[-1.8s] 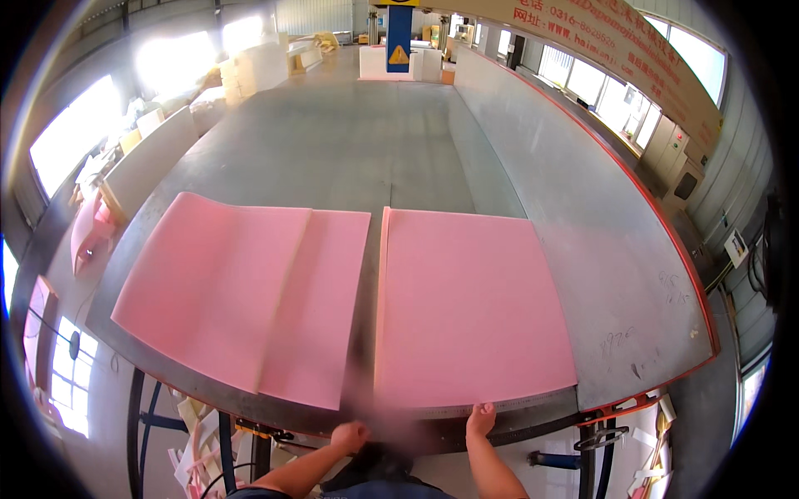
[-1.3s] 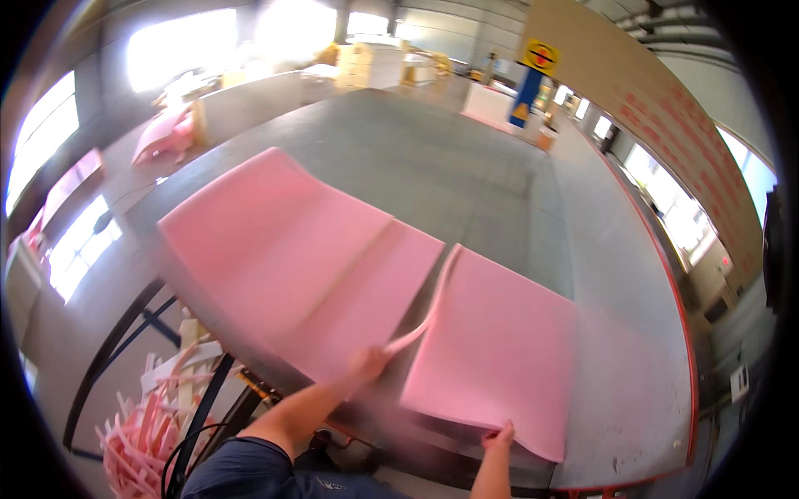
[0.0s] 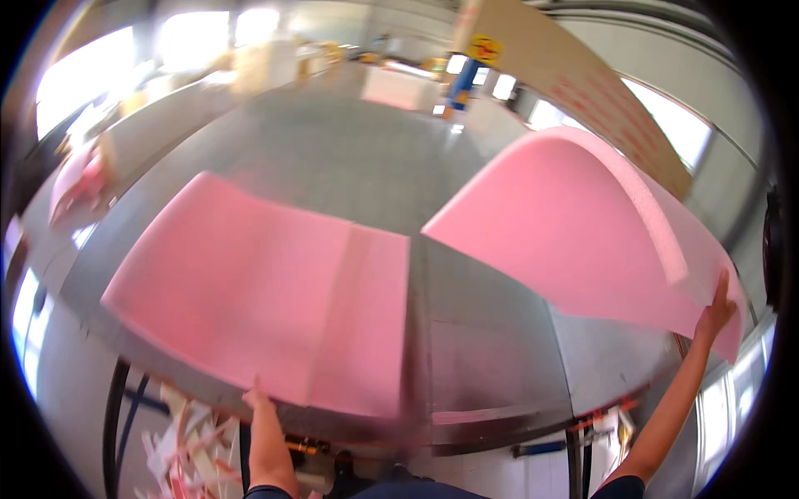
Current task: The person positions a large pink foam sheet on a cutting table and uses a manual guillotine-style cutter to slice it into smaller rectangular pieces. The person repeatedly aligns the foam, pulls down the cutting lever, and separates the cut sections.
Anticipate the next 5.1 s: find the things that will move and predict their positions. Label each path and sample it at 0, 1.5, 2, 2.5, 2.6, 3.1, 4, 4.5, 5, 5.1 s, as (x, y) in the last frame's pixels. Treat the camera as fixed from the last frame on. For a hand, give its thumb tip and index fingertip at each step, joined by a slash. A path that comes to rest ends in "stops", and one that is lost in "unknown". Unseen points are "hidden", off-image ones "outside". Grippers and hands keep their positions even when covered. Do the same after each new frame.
large folded pink foam sheet: (268, 299) (478, 380) (416, 385) (372, 374) (354, 388) (375, 345) (438, 377) (448, 305) (418, 332) (423, 328)
small square pink foam sheet: (587, 231) hidden (621, 152) (177, 132) (166, 195) (139, 303) (325, 280) stops
left hand: (240, 374)/(242, 381) (561, 454)/(560, 449) (340, 457)/(316, 434) (314, 410)/(298, 397) (316, 415)/(299, 403) (316, 426)/(295, 414) (271, 361)/(255, 335) (252, 294)/(235, 266) (353, 389)/(346, 390) (413, 438)/(407, 441)

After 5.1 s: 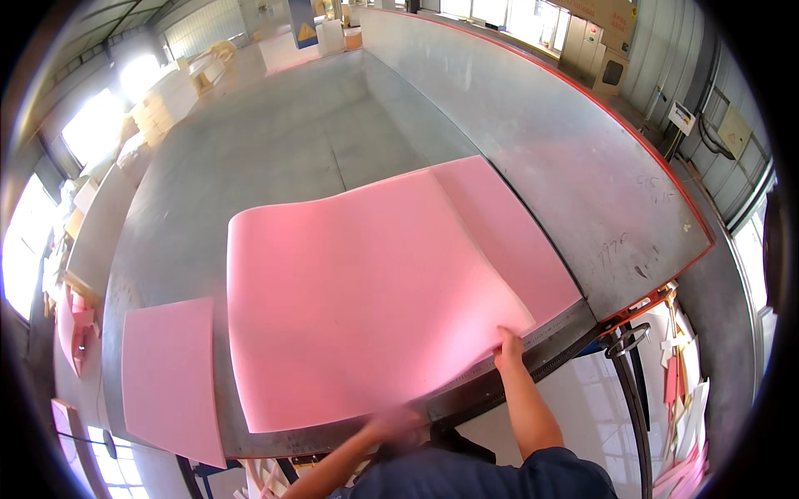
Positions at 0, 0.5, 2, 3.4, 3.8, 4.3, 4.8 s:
large folded pink foam sheet: (381, 293) (403, 288) (348, 242) (455, 241) (453, 246) (403, 252) (321, 309)
left hand: (410, 413)/(409, 414) (249, 326)/(252, 323) (154, 393)/(166, 391) (185, 382)/(185, 379) (199, 386)/(198, 381) (203, 399)/(204, 392) (227, 405)/(230, 403)
right hand: (502, 327)/(509, 324) (425, 309)/(422, 297) (511, 325)/(510, 338) (563, 309)/(560, 317) (563, 311)/(561, 319) (539, 311)/(537, 321) (460, 348)/(457, 358)

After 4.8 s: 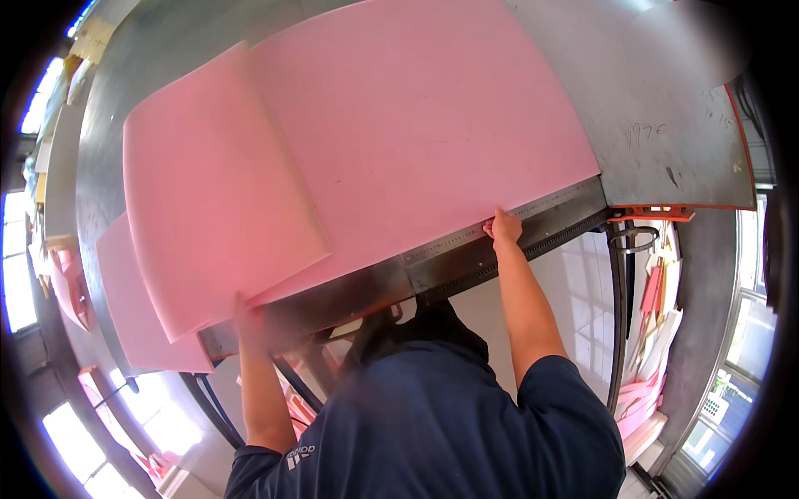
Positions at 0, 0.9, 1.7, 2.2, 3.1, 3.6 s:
large folded pink foam sheet: (343, 156) (374, 106) (405, 85) (346, 86) (117, 218) (150, 192)
sliding metal cutting table: (200, 25) (200, 25) (200, 25) outside (104, 80) (124, 28)
left hand: (238, 292)/(240, 287) (230, 299)/(235, 295) (264, 288)/(265, 286) (262, 298)/(262, 298) (151, 330)/(138, 322) (176, 322)/(159, 312)
right hand: (498, 207)/(493, 216) (552, 202)/(560, 205) (541, 192)/(562, 166) (533, 203)/(554, 177) (214, 274)/(220, 249) (247, 281)/(260, 253)

